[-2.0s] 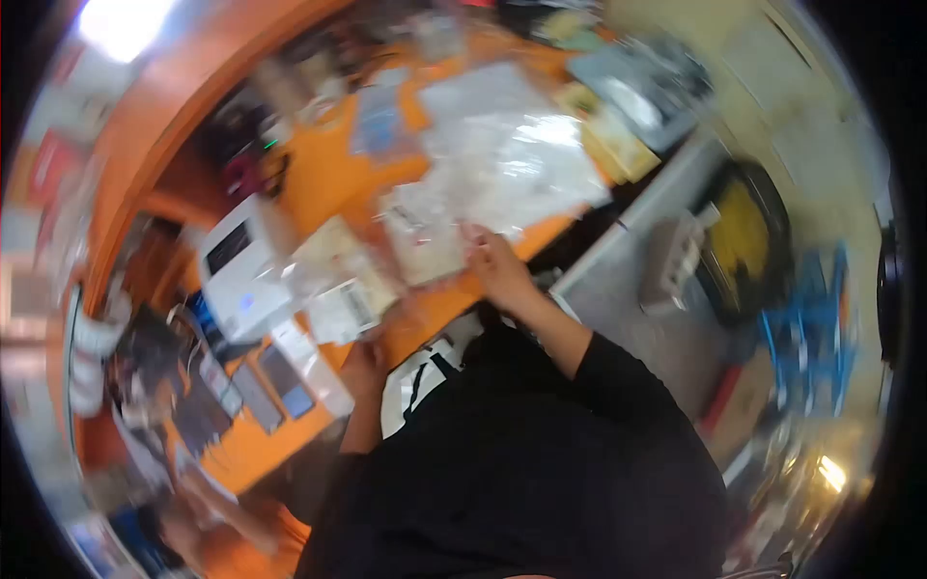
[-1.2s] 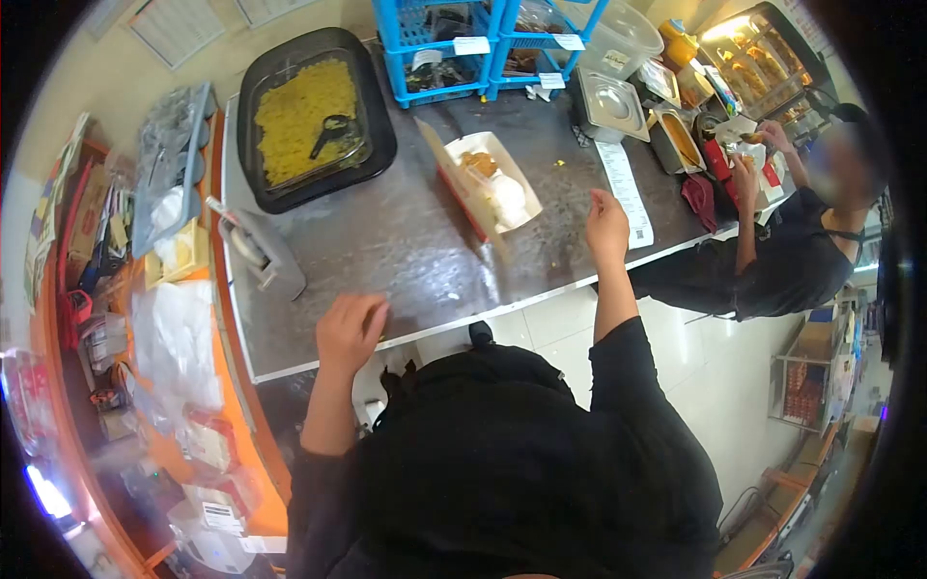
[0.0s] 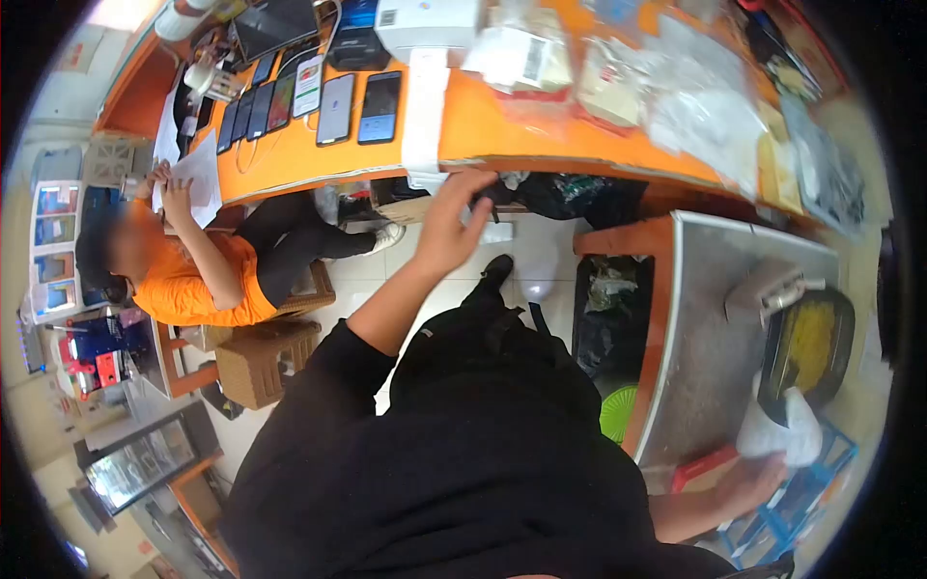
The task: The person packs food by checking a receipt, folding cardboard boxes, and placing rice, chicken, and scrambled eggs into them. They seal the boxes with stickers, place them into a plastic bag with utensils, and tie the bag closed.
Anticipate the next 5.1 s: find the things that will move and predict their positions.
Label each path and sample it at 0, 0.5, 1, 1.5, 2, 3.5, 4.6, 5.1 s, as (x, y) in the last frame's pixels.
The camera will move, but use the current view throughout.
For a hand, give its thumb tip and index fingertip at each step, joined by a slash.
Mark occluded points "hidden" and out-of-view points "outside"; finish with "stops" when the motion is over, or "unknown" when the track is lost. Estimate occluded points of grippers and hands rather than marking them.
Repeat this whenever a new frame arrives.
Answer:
long paper receipt: (779, 431) (577, 178) (669, 144) (759, 409) (739, 545) (753, 556) (739, 393) (730, 379)
red and cream meal box: (705, 469) (705, 469) (705, 469) (705, 469) (705, 469) (705, 469) (706, 462) (700, 450)
left hand: (485, 204)/(491, 178) (451, 103)/(489, 121) (687, 61)/(724, 105) (833, 386)/(828, 415) (784, 554)/(780, 557) (803, 517)/(788, 550) (759, 379)/(748, 378) (729, 369)/(754, 349)
right hand: (774, 462)/(785, 452) (592, 199)/(598, 180) (610, 252)/(621, 220) (648, 434)/(663, 415) (659, 539)/(673, 523) (728, 504)/(738, 498) (692, 517)/(706, 499) (692, 513)/(699, 498)

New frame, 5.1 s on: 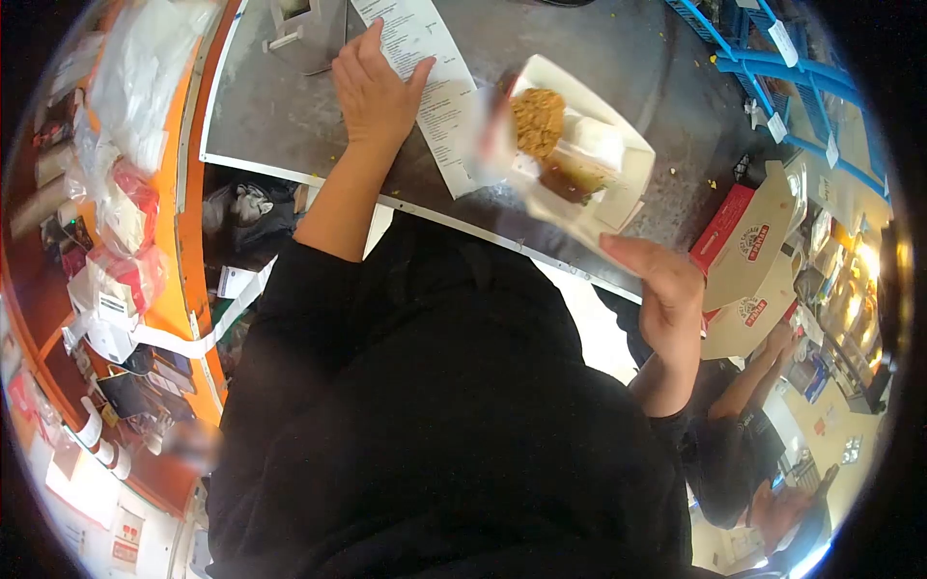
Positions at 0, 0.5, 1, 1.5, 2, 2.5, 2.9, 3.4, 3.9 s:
long paper receipt: (432, 72) (403, 57) stops
red and cream meal box: (569, 149) (551, 159) (567, 153) (559, 155) (552, 151) (550, 153) (558, 160) (496, 167) (496, 167)
white label backing strip: (196, 347) (196, 347) (196, 347) (196, 347) (196, 347) (196, 347) (196, 347) (196, 347) (181, 321)
left hand: (429, 62)/(379, 23) (452, 220)/(426, 216) (502, 182)/(462, 129) (500, 184)/(460, 127) (543, 141)/(534, 91) (564, 143)/(554, 93) (542, 139)/(549, 99) (163, 372)/(158, 378) (156, 337)/(150, 329)
right hand: (642, 266)/(613, 248) (643, 227)/(659, 217) (612, 186)/(618, 169) (617, 201)/(640, 176) (604, 122)/(610, 104) (599, 128)/(596, 118) (588, 120)/(584, 107) (209, 290)/(194, 290) (143, 341)/(135, 330)

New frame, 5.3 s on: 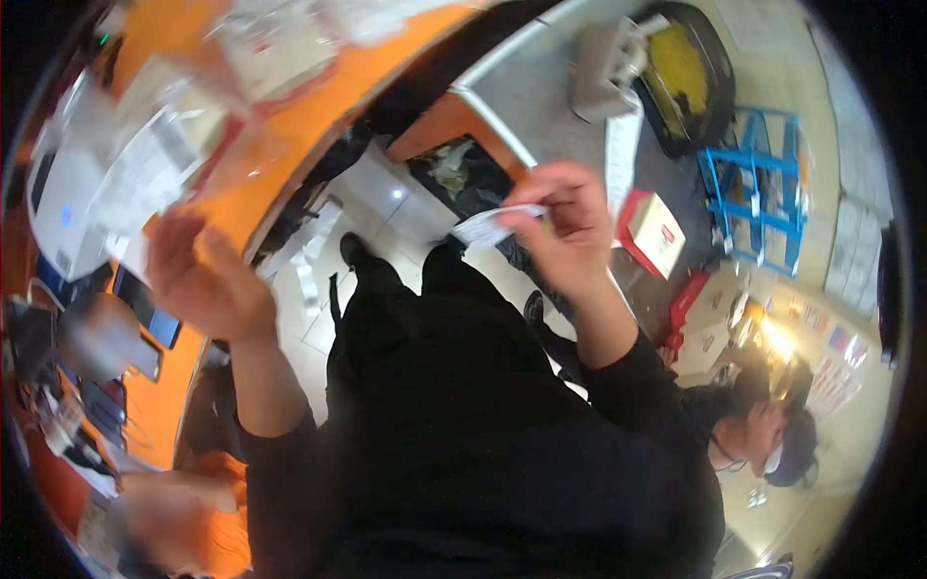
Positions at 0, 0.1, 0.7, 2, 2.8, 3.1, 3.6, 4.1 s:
red and cream meal box: (652, 233) (652, 233) (658, 236) (659, 227) (661, 205) stops
red and cream meal box: (702, 307) (702, 307) (702, 307) (700, 300) (664, 282) (679, 293) (661, 286) (635, 288)
printed white sticker: (495, 224) (591, 219) (665, 216) (673, 221) hidden hidden (675, 193) (675, 193)
left hand: (218, 226)/(175, 214) (345, 188)/(323, 155) (642, 245)/(667, 207) (655, 249)/(662, 246) (653, 228)/(668, 220) (687, 303)/(697, 297) (659, 294)/(667, 290) (644, 281)/(637, 251)
right hand: (507, 220)/(530, 187) (608, 214)/(639, 183) (671, 219)/(680, 204) (715, 296)/(720, 293) (692, 337)/(693, 324) (710, 343)/(702, 328) (682, 360)/(674, 332) (650, 316)/(644, 313)

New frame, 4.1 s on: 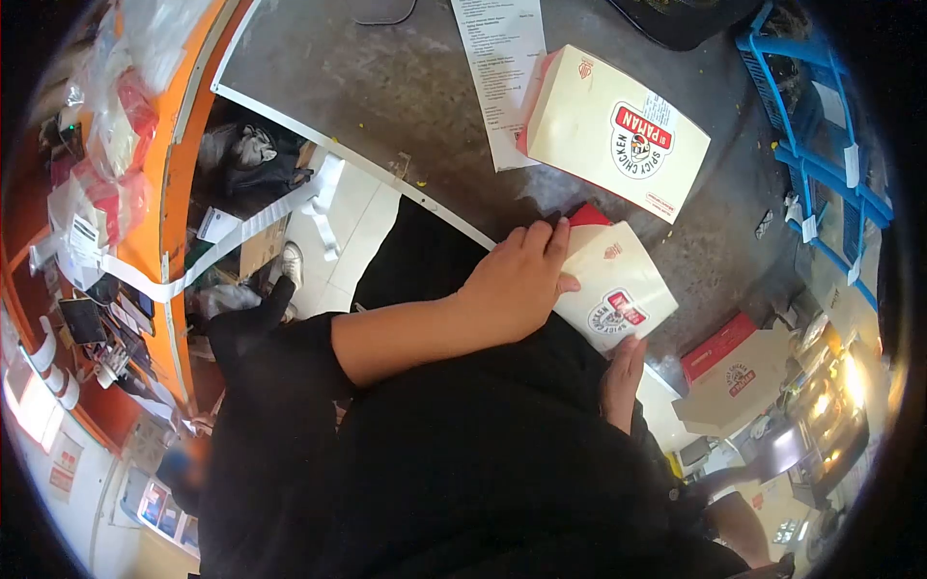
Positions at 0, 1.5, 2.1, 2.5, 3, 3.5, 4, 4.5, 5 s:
red and cream meal box: (611, 282) (600, 273) (516, 309) (516, 309) (516, 309) (516, 309) (516, 309) (516, 309) (612, 299)
white label backing strip: (164, 291) (164, 291) (164, 291) (152, 261) (126, 276) (124, 275) (137, 293) (161, 271) (162, 291)
printed white sticker: hidden hidden hidden (166, 258) (152, 268) (147, 274) (128, 277) (508, 232) (648, 264)
left hand: (569, 288)/(566, 229) (617, 275)/(645, 244) (132, 294)/(126, 316) (132, 280)/(142, 268) (114, 301)/(119, 284) (109, 304)/(117, 291) (105, 322)/(112, 300) (190, 295)/(165, 296) (561, 329)/(634, 267)
right hand: (627, 334)/(630, 323) (652, 268)/(657, 256) (247, 293)/(225, 281) (125, 316)/(116, 322) (116, 296)/(111, 295) (112, 300)/(110, 298) (96, 321)/(93, 314) (396, 317)/(400, 267) (657, 276)/(679, 243)

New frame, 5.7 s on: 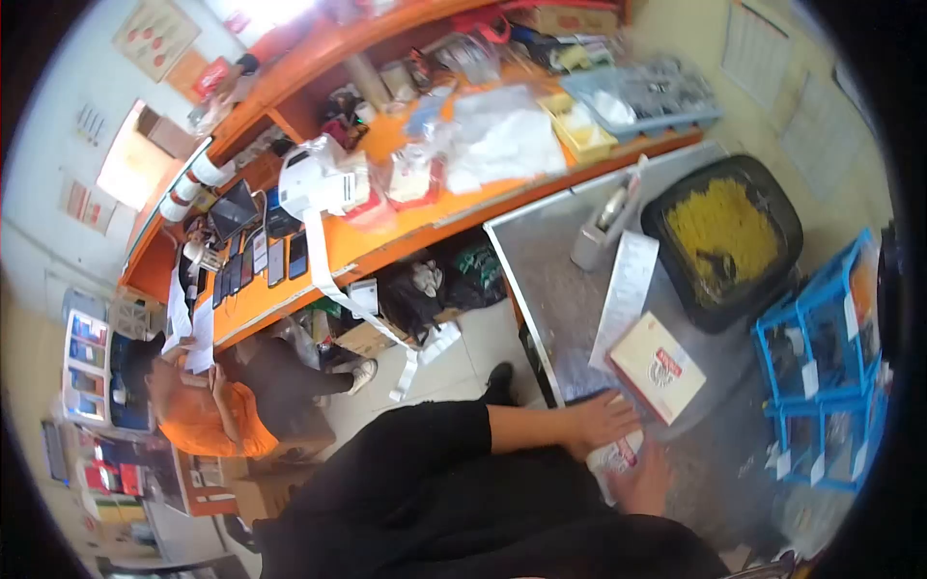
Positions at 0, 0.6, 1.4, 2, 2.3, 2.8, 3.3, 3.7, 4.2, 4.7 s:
long paper receipt: (627, 294) (627, 294) (627, 294) (627, 294) (627, 294) (627, 294) (645, 287) (643, 281) (641, 285) (642, 271)
red and cream meal box: (614, 449) (659, 359) (689, 337) stops
red and cream meal box: outside outside (674, 535) (610, 459) (592, 418) (591, 421) (590, 417) (595, 410) stops
left hand: (592, 450)/(635, 423) (639, 389)/(674, 343) (659, 372)/(694, 357) (589, 411)/(593, 404) (564, 364)/(568, 354) (595, 331)/(599, 319) (653, 251)/(657, 232) (641, 255)/(649, 227) (635, 261)/(642, 234) (585, 292)/(591, 277)
right hand: (608, 473)/(649, 439) (658, 402)/(695, 347) (647, 565)/(658, 552) (635, 489)/(629, 487) (627, 450)/(622, 443) (633, 432)/(637, 430) (637, 441)/(640, 435) (638, 439)/(640, 436) (657, 445)/(665, 435) (670, 446)/(677, 437)

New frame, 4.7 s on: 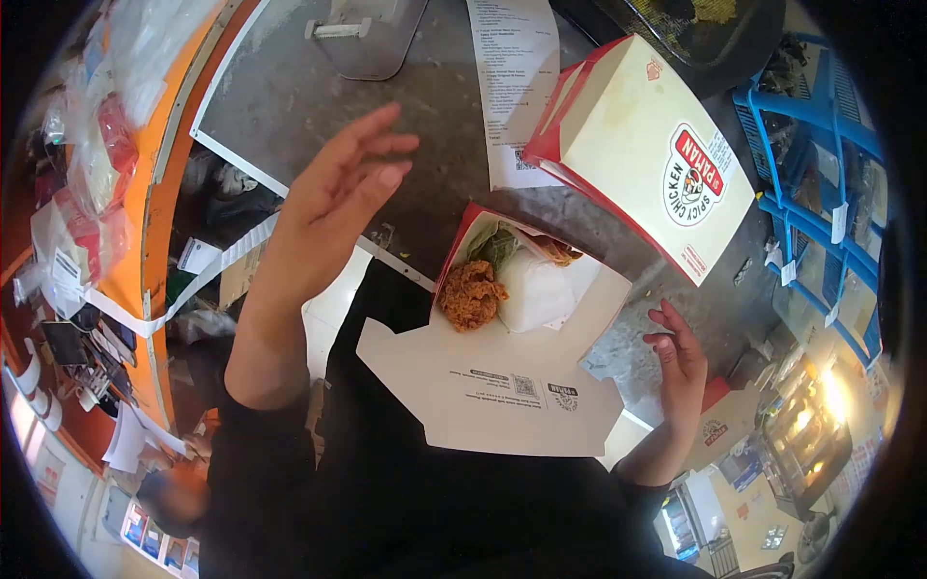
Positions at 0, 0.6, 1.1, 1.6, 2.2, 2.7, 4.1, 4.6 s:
red and cream meal box: (655, 155) (655, 155) (655, 155) (655, 155) (653, 140) (676, 160) stops
red and cream meal box: (721, 426) (717, 426) (708, 380) (719, 340) (697, 344) (697, 344) (697, 344) (710, 327)
left hand: (390, 168)/(391, 108) (372, 214)/(365, 129) (605, 351)/(571, 86) (264, 331)/(249, 241) (355, 478)/(359, 338) (237, 551)/(274, 562) (382, 382)/(440, 378) (476, 359)/(514, 319)
right hand: (659, 335)/(664, 304) (703, 446)/(723, 462) (674, 440)/(694, 438) (699, 442)/(717, 439) (670, 254)/(731, 142) (700, 297)/(714, 263) (743, 415)/(750, 397) (698, 386)/(696, 376)

